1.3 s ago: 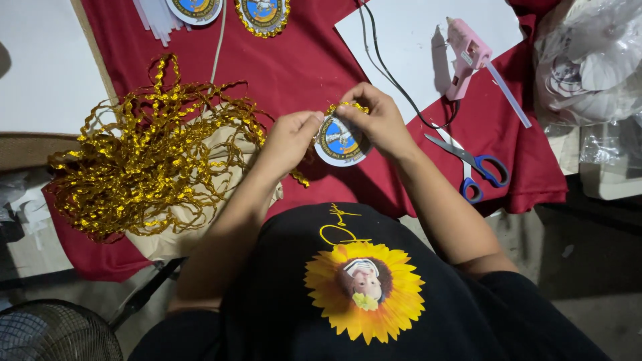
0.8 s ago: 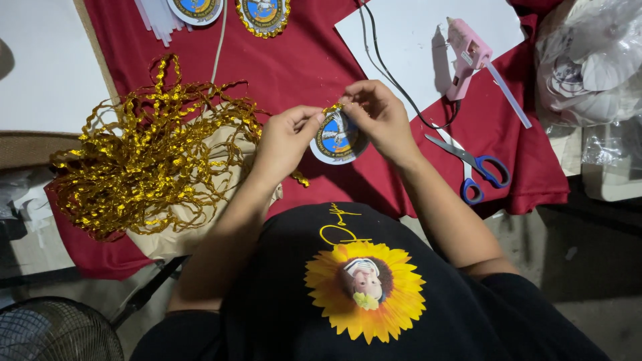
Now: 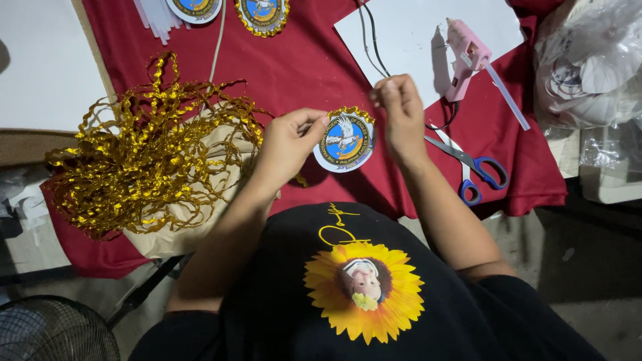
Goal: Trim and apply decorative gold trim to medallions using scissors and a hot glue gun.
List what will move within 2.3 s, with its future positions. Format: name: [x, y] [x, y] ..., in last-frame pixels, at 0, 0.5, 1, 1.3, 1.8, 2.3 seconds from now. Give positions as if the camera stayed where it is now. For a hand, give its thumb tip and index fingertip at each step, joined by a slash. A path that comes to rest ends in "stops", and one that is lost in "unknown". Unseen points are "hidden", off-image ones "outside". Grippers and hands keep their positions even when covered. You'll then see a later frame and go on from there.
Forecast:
left hand: [326, 119]/[332, 118] [323, 118]/[332, 119] [324, 121]/[330, 118] [319, 117]/[322, 118] [338, 118]/[333, 119] [321, 103]/[319, 97]
right hand: [388, 83]/[382, 91] [394, 85]/[390, 87] [380, 93]/[375, 94] [378, 95]/[375, 93] [353, 122]/[352, 112] [363, 128]/[374, 115]

